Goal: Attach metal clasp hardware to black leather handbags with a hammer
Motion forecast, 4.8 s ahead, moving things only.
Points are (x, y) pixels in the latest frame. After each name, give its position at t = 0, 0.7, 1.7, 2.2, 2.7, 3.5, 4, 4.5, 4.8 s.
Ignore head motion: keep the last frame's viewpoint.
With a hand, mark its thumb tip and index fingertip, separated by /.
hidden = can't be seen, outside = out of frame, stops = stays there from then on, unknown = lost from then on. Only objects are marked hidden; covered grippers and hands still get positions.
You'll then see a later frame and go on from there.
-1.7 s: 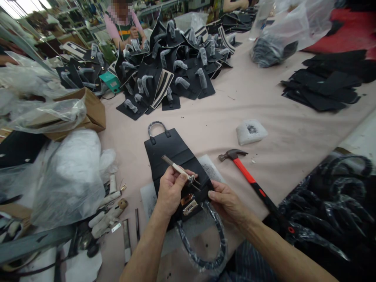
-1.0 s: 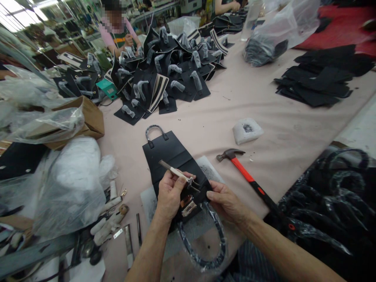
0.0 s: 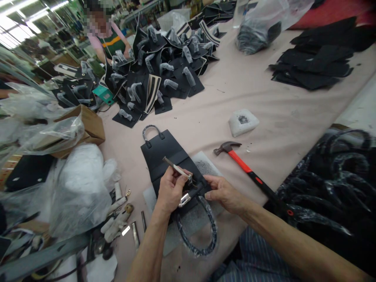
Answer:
right hand: (205, 200)/(195, 185) (203, 198)/(198, 171) (202, 201)/(197, 170) (201, 199)/(197, 169) (202, 199)/(197, 170) (202, 196)/(199, 172) (204, 197)/(202, 171) stops

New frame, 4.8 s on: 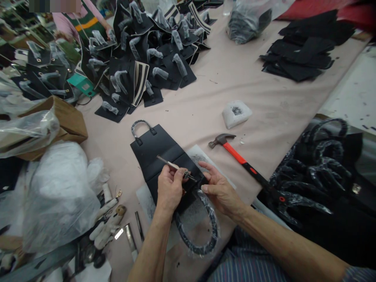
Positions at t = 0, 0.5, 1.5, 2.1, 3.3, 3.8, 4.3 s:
black leather handbag with wrapped handles: (166, 164) (167, 165) (167, 165) (172, 169) (169, 172) stops
pronged metal punch with white-taped handle: (176, 167) (179, 167) (160, 172) (193, 190) (191, 180) (188, 181) (182, 179)
left hand: (185, 167)/(180, 169) (187, 167)/(183, 169) (171, 173)/(167, 173) (196, 191)/(201, 189) (196, 180)/(195, 192) (196, 180)/(196, 189) (193, 178)/(192, 188)
right hand: (202, 189)/(200, 164) (198, 184)/(196, 170) (202, 189)/(201, 192) (206, 191)/(205, 193) (205, 192)/(206, 193) (207, 192)/(203, 187) (210, 198)/(210, 196)

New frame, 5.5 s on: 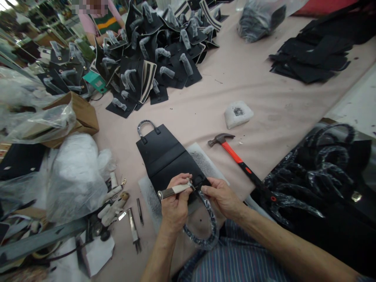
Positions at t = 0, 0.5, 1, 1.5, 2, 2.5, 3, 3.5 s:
pronged metal punch with white-taped handle: (180, 189) (180, 188) (181, 195) (179, 198) (178, 198) (175, 199) (178, 191) (179, 185)
left hand: (188, 188)/(188, 184) (188, 187)/(188, 183) (187, 192)/(188, 187) (186, 194)/(187, 190) (185, 196)/(185, 191) (182, 197)/(182, 191) (183, 192)/(185, 186) (185, 185)/(187, 182)
right hand: (200, 189)/(201, 190) (200, 188)/(201, 190) (200, 190)/(200, 189) (197, 189)/(197, 189) (191, 176)/(196, 189) (189, 176)/(193, 188) (189, 175)/(191, 186) (193, 182)/(196, 182)

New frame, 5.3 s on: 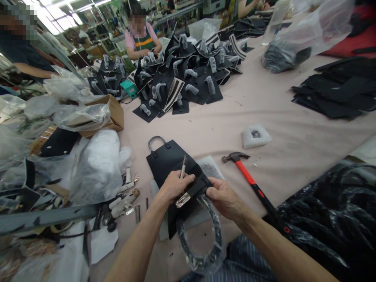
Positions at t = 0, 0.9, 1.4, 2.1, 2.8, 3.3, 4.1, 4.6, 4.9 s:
black leather handbag with wrapped handles: (176, 174) (177, 169) (179, 171) (176, 176) (177, 176) (177, 175) (176, 177) (177, 179) (178, 182)
pronged metal punch with white-taped handle: (183, 172) (188, 169) (187, 169) (176, 175) (177, 176) (178, 175) (177, 176) (157, 183) (155, 228)
left hand: (195, 176)/(189, 183) (200, 168)/(199, 179) (195, 166)/(194, 179) (183, 174)/(186, 179) (183, 174)/(187, 179) (184, 175)/(187, 180) (186, 174)/(187, 181) (167, 182)/(169, 188) (167, 225)/(169, 228)
right hand: (206, 192)/(197, 188) (205, 177)/(201, 175) (212, 182)/(209, 180) (215, 189)/(212, 188) (217, 195)/(214, 193) (216, 195)/(216, 193) (216, 194)/(221, 195) (219, 218)/(218, 211) (221, 226)/(219, 219)

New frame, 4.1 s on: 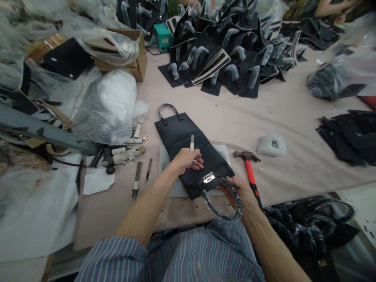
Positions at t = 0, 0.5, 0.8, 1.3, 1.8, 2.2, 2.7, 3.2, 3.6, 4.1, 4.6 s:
black leather handbag with wrapped handles: (190, 150) (192, 151) (192, 154) (193, 156) (196, 157) (201, 157) (200, 155) (200, 155) (201, 155) stops
pronged metal punch with white-taped handle: (192, 149) (176, 146) (163, 184) (162, 202) (163, 204) (162, 201) (156, 195) (171, 170) (199, 175) (199, 172) (203, 181)
left hand: (202, 150)/(201, 156) (187, 148)/(186, 155) (177, 185)/(173, 189) (176, 199)/(172, 201) (177, 199)/(173, 202) (178, 200)/(173, 203) (171, 197)/(165, 199) (177, 167)/(181, 170) (215, 183)/(207, 176) (216, 179)/(209, 172) (212, 184)/(212, 181)
right hand: (225, 177)/(229, 180) (222, 196)/(221, 191) (219, 203)/(219, 197) (215, 210)/(214, 205) (215, 210)/(214, 206) (225, 205)/(218, 201) (220, 193)/(211, 194) (219, 192)/(209, 194) (220, 194)/(210, 193) (219, 194)/(211, 190) (219, 194)/(211, 188)

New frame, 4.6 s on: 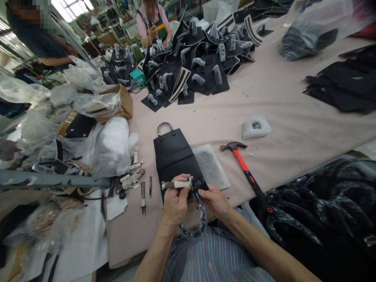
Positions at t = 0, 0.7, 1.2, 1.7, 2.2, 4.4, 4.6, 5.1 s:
pronged metal punch with white-taped handle: (180, 185) (182, 185) (183, 191) (184, 197) (180, 197) (173, 168) stops
left hand: (188, 185)/(188, 182) (189, 186)/(189, 183) (189, 189)/(191, 187) (187, 193)/(189, 189) (185, 193)/(186, 189) (183, 171)/(182, 171) (184, 168)/(182, 169) (182, 164)/(180, 169)

